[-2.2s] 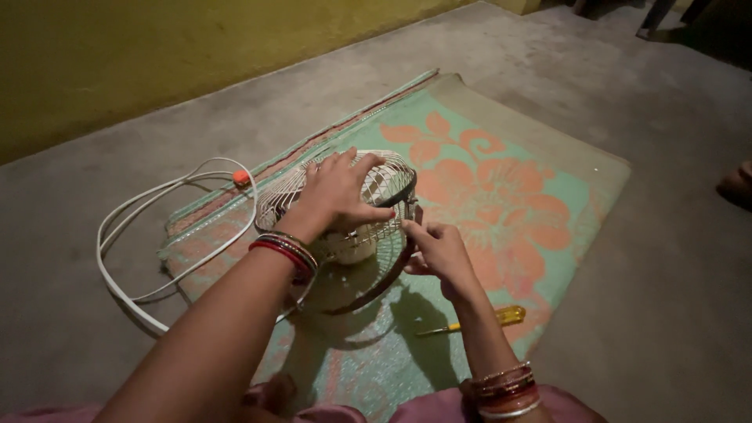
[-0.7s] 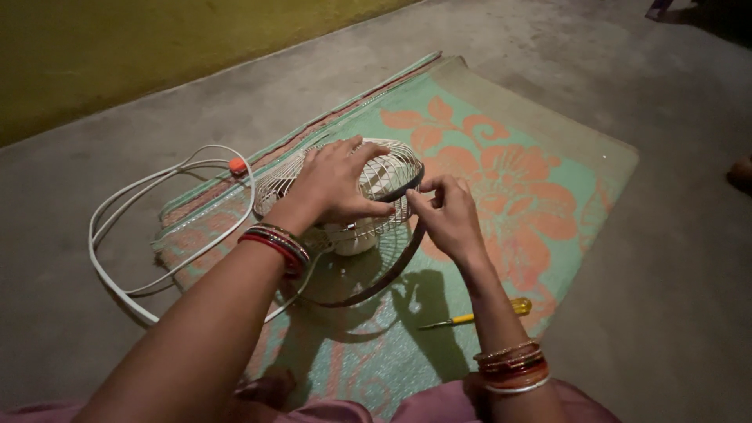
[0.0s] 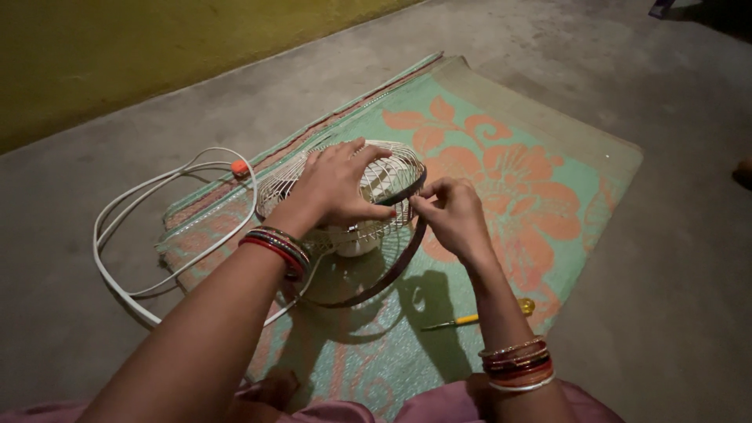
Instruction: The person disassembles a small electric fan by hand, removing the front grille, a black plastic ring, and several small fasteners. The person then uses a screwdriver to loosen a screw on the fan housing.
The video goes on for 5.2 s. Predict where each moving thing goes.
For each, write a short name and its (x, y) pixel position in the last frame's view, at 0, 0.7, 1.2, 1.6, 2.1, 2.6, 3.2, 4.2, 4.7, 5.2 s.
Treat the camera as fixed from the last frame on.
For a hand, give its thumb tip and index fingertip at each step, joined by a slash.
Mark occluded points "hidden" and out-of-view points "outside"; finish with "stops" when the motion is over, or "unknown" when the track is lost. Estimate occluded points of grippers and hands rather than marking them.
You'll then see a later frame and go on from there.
small metal nut: hidden hidden hidden hidden hidden hidden (432, 204) (453, 221) hidden hidden
left hand: (387, 220)/(386, 153) (390, 220)/(387, 152) (389, 221)/(387, 153) (389, 222)/(386, 153) (388, 218)/(387, 151) (399, 212)/(398, 177) (410, 223)/(400, 221) (414, 238)/(410, 225) (408, 244)/(412, 224) (412, 245)/(412, 224)
right hand: (414, 199)/(425, 200) (420, 196)/(430, 197) (418, 195)/(427, 197) (423, 195)/(422, 191) (429, 193)/(421, 187) (433, 191)/(425, 187) (441, 189)/(434, 184) (456, 225)/(458, 224) (414, 243)/(422, 205) (417, 241)/(440, 214)

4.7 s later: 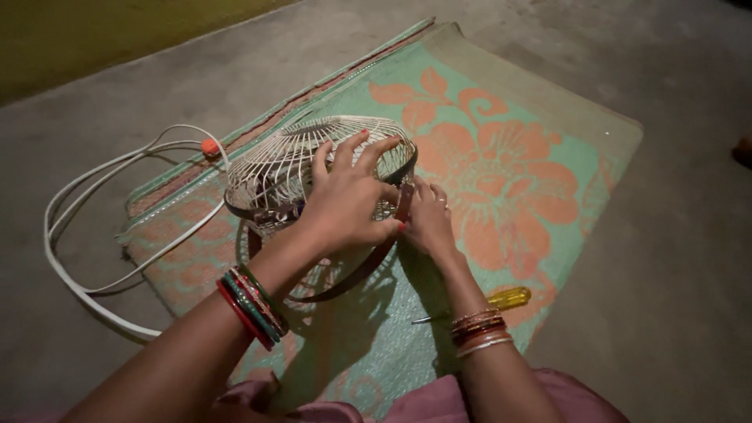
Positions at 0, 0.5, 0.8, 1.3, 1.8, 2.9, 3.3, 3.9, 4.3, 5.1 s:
small wire-cage electric fan: (317, 194) (319, 195) (318, 192) (318, 190) (319, 195) (325, 188) (325, 188) (353, 171) (358, 155) (377, 165)
left hand: (392, 231)/(397, 210) (397, 233)/(397, 209) (395, 234)/(400, 208) (397, 231)/(397, 208) (401, 232)/(397, 213) (252, 197)/(239, 187) (247, 181)/(267, 202) (347, 126)/(318, 141) (341, 100)/(327, 106) (351, 149)/(330, 87)
right hand: (401, 225)/(410, 185) (405, 224)/(430, 194) (437, 207)/(452, 192) (398, 200)/(409, 191) (472, 213)/(472, 206) (403, 172)/(407, 159) (398, 173)/(402, 160) (430, 183)/(456, 166) (385, 214)/(416, 196) (462, 159)/(461, 160)

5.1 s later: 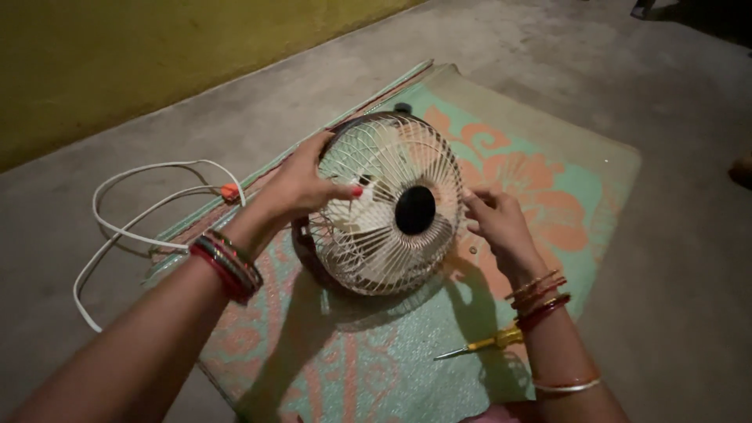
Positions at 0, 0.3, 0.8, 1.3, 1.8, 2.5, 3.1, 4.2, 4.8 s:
small wire-cage electric fan: (385, 206) (406, 208) (404, 205) (341, 212) (321, 220) (326, 236) (324, 228) (330, 232) (334, 228)
black plastic knob: (403, 109) (403, 109) (403, 109) (403, 109) (403, 109) (403, 109) (405, 178) (423, 189) (429, 193)
left hand: (361, 192)/(338, 135) (395, 208)/(379, 127) (399, 201)/(370, 124) (323, 196)/(330, 121) (276, 224)/(291, 139) (381, 166)/(352, 138) (364, 180)/(347, 160) (372, 199)/(362, 168) (383, 221)/(368, 166)
right hand: (468, 196)/(466, 196) (493, 204)/(474, 206) (501, 203)/(473, 196) (444, 226)/(424, 219) (422, 202)/(419, 204) (397, 221)/(403, 210) (406, 197)/(418, 198) (406, 194)/(422, 189) (411, 178)/(429, 207)

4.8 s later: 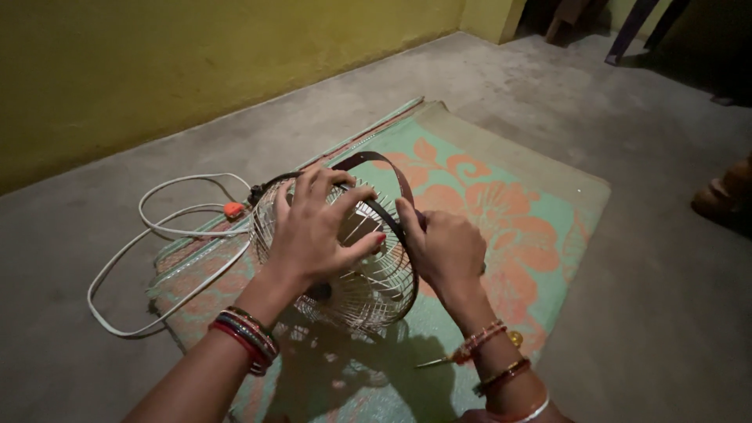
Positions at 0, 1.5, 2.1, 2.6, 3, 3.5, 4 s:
small wire-cage electric fan: (337, 247) (342, 258) stops
black plastic knob: (419, 220) hidden (425, 240) (419, 248) (428, 239) (426, 257) (411, 262)
left hand: (379, 241)/(367, 195) (376, 255)/(375, 213) (384, 248)/(378, 209) (388, 256)/(384, 213) (385, 252)/(380, 212) (383, 258)/(379, 213) (381, 257)/(375, 211)
right hand: (403, 205)/(419, 231) (403, 231)/(421, 234) (411, 221)/(428, 245) (408, 249)/(432, 242) (409, 225)/(418, 245) (406, 248)/(439, 243) (406, 231)/(425, 262)

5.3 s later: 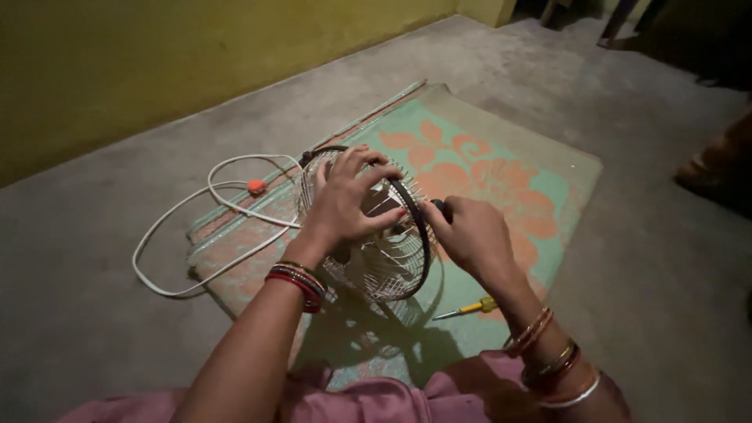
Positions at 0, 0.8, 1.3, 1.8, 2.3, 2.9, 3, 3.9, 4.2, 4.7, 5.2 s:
right hand: (421, 206)/(444, 220) (433, 209)/(443, 212) (422, 215)/(440, 206) (421, 216)/(440, 206) (429, 227)/(431, 200) (428, 224)/(434, 201) (429, 222)/(434, 197) (422, 220)/(445, 209) (434, 227)/(430, 201) (423, 218)/(442, 209) (425, 215)/(444, 200)

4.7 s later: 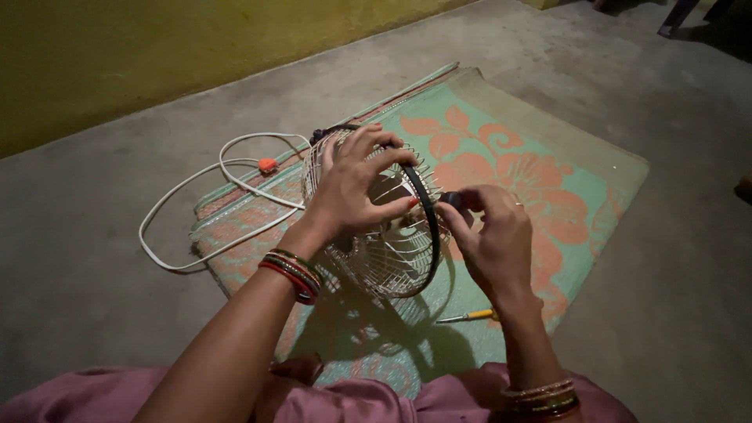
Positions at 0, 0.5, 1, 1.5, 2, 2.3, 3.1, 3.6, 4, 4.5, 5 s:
right hand: (438, 208)/(460, 199) (440, 205)/(462, 189) (444, 212)/(449, 182) (448, 212)/(444, 189) (445, 204)/(452, 187) (446, 206)/(452, 179) (451, 200)/(465, 181) (450, 209)/(451, 182) (452, 212)/(451, 187) (447, 206)/(458, 189) (455, 204)/(469, 180)

